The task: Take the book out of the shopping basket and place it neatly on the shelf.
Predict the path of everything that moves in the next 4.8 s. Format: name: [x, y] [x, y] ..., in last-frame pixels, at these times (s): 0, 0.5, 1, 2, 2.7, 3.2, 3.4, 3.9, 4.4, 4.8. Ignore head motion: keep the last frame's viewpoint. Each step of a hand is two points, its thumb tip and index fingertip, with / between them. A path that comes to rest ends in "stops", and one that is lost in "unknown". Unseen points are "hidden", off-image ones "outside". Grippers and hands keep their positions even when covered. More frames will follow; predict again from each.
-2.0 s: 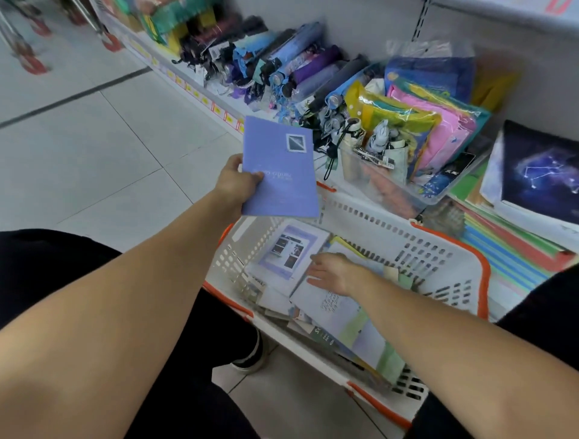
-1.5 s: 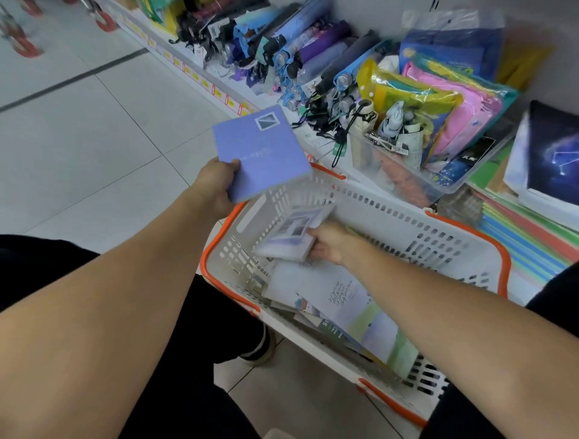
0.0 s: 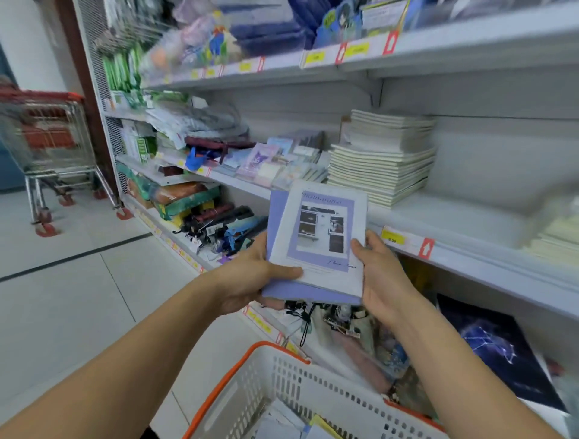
small purple notebook: [294, 288] [379, 115] hidden hidden hidden hidden hidden hidden hidden hidden
white notebook with purple photo panel: [320, 235] [393, 94] [390, 104] hidden hidden hidden hidden hidden hidden hidden
green meadow landscape notebook: hidden hidden hidden outside [327, 390] [267, 365] [275, 355] [224, 277] hidden hidden
pale blue lake landscape notebook: hidden hidden hidden hidden outside outside outside [348, 330] [314, 238] [447, 179]
left hand: [301, 268]/[296, 232] [349, 118]/[348, 113] [351, 149]/[351, 142] outside [297, 392]/[297, 410] [254, 368]/[248, 361] [262, 359]/[262, 352] [234, 293]/[223, 261] [268, 233]/[274, 224] [385, 172]/[379, 165]
right hand: [347, 239]/[342, 225] [411, 114]/[408, 99] [385, 104]/[411, 108] outside [349, 382]/[344, 370] outside/[344, 429] outside [402, 297]/[402, 305] [361, 253]/[357, 242] [482, 220]/[480, 206]

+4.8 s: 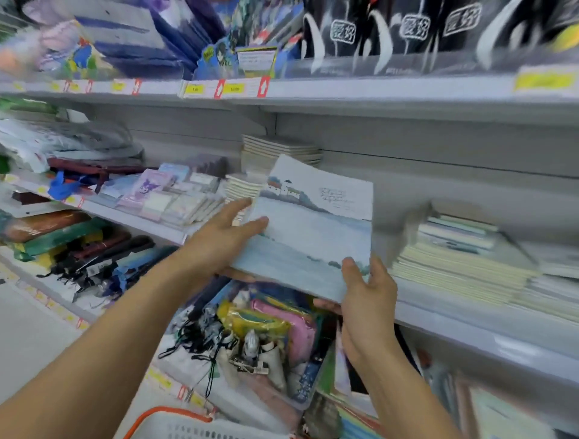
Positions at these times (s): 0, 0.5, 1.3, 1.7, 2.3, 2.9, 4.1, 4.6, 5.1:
pale blue lake landscape notebook: [308, 228] [349, 230] [351, 231] [335, 244] stops
blue and yellow cartoon notebook: outside outside outside outside outside outside outside outside [128, 391]
white and green DREAM notebook: outside outside outside outside outside outside outside [168, 424] [199, 325]
left hand: [262, 216]/[259, 207] [326, 241]/[304, 241] [317, 246]/[302, 239] [290, 241]/[282, 238] outside outside outside [79, 394]/[87, 377] [172, 286]/[190, 286]
right hand: [348, 258]/[346, 245] [335, 251]/[356, 256] [353, 250]/[365, 265] [322, 246]/[325, 248] outside outside outside [262, 377]/[250, 369] [277, 321]/[265, 297]

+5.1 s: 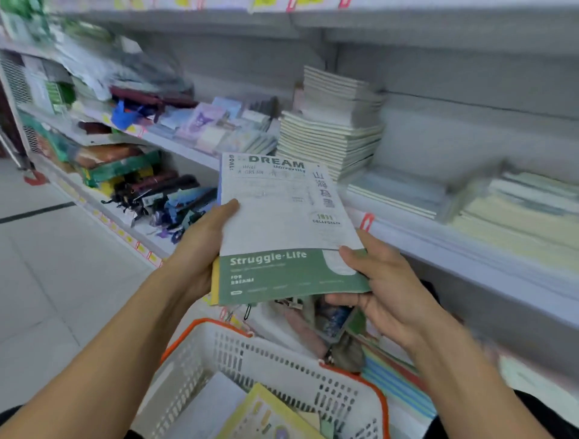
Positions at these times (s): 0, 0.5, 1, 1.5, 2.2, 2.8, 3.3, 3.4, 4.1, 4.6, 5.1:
white and green DREAM notebook: [285, 226] [398, 187] [400, 185] stops
yellow-bordered cartoon notebook: [269, 420] [269, 420] [269, 420] [269, 420] [269, 420] outside [250, 429] [227, 396] [173, 372] [157, 359] [178, 329]
green meadow landscape notebook: [208, 409] [208, 409] [208, 409] [208, 409] [208, 409] [208, 409] [208, 409] [208, 409] outside outside [258, 288]
left hand: [239, 205]/[253, 208] [354, 177]/[350, 181] [371, 200]/[366, 185] [373, 194]/[358, 185] [331, 185]/[323, 186] [212, 404]/[192, 410] [226, 388]/[198, 413] [238, 364]/[220, 388] [162, 357]/[172, 348] [153, 353]/[164, 342] [175, 307]/[185, 298]
right hand: [337, 249]/[326, 227] [417, 195]/[417, 189] [410, 206]/[432, 212] [432, 209]/[437, 202] [371, 182]/[370, 200] outside/[305, 414] [264, 395]/[276, 393] [248, 359]/[251, 363] outside/[280, 417] [259, 417]/[266, 403] [313, 295]/[303, 291]

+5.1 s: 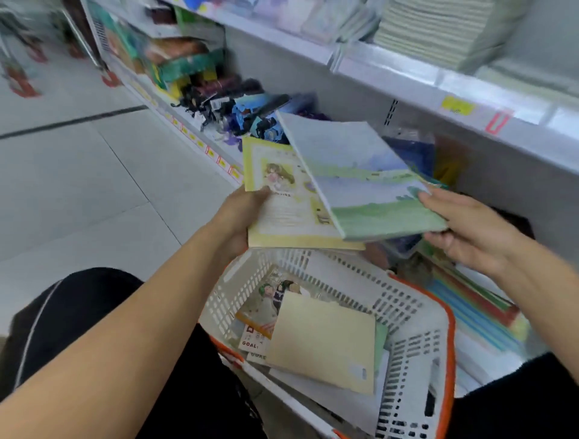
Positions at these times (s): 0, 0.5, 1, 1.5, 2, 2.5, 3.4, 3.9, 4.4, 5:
green meadow landscape notebook: [357, 179] [427, 112] outside outside [573, 53] outside stops
plain beige notebook: [323, 341] [323, 341] [323, 341] [323, 341] [323, 341] [323, 341] [326, 342] [258, 219] [254, 235] [253, 202]
illustrated Passcare notebook: [270, 300] [270, 300] [270, 300] [270, 300] [270, 300] [270, 300] [270, 300] [270, 300] [294, 317] [370, 191]
left hand: [270, 189]/[278, 183] [324, 86]/[368, 116] [532, 37]/[526, 31] [513, 78]/[495, 69] [489, 63]/[484, 52] [401, 143]/[398, 145] [285, 278]/[268, 271] [292, 243]/[303, 250] [252, 247]/[259, 247] [251, 202]/[258, 199]
right hand: [418, 195]/[405, 191] [453, 158]/[449, 155] outside [564, 94]/outside outside [379, 211]/[393, 232] [346, 345]/[363, 320] [286, 269]/[288, 273] [320, 322]/[329, 327] [399, 156]/[381, 157]

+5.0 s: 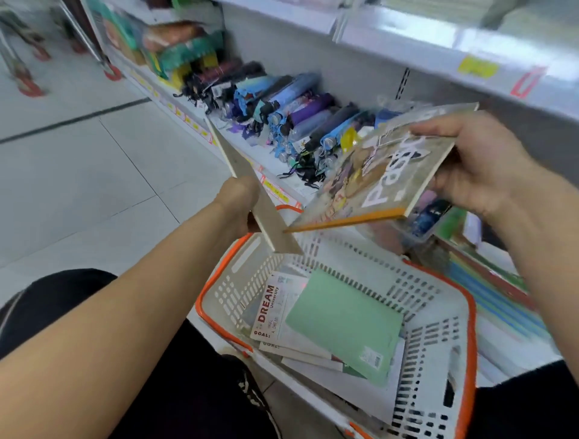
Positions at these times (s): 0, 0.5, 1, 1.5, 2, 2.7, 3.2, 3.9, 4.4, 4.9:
plain beige notebook: [255, 190] [311, 3] outside hidden hidden hidden hidden hidden hidden hidden
illustrated Passcare notebook: [380, 172] [396, 91] outside outside outside outside outside hidden hidden hidden
mint green notebook: [346, 324] [346, 324] hidden hidden hidden hidden hidden [349, 315] [329, 319] [308, 267]
left hand: [253, 190]/[260, 186] [351, 79]/[379, 94] [465, 12]/[494, 1] outside/[560, 1] [547, 37]/[547, 4] [529, 25]/[525, 5] [527, 20]/[523, 10] [314, 272]/[307, 265] [294, 282]/[284, 268] [311, 258]/[328, 257]
right hand: [411, 130]/[391, 133] [429, 121]/[432, 113] outside outside outside outside outside [351, 345]/[365, 309] [355, 354]/[385, 316] [297, 291]/[306, 296]

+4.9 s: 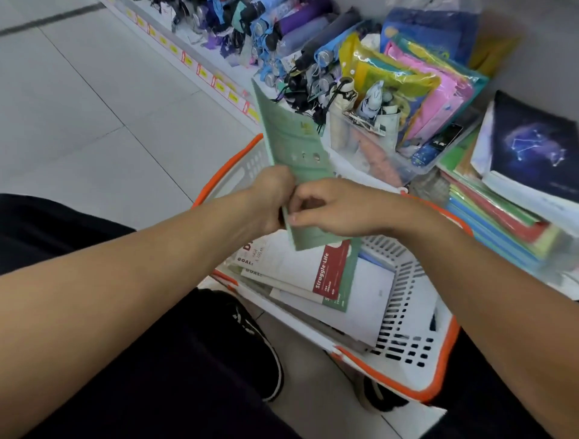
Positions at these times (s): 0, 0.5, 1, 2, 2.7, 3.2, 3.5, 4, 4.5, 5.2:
mint green notebook: [297, 167] [248, 158] [203, 123] hidden hidden hidden hidden hidden hidden hidden
white and red DREAM notebook: [294, 264] [293, 253] [327, 185] outside outside outside outside hidden hidden hidden
white and green DREAM notebook: [312, 294] [312, 294] [312, 294] [312, 294] [312, 294] [312, 294] [312, 294] [294, 255] [299, 240] [271, 188]
left hand: [301, 185]/[321, 183] [243, 168]/[250, 164] [214, 138]/[222, 120] outside outside outside outside [275, 225]/[268, 223] [295, 216]/[262, 226] [264, 187]/[280, 181]
right hand: [284, 219]/[294, 225] [309, 290]/[322, 244] [360, 175]/[359, 186] outside outside outside outside [308, 308]/[322, 250] [326, 274]/[325, 273] [333, 278]/[349, 249]

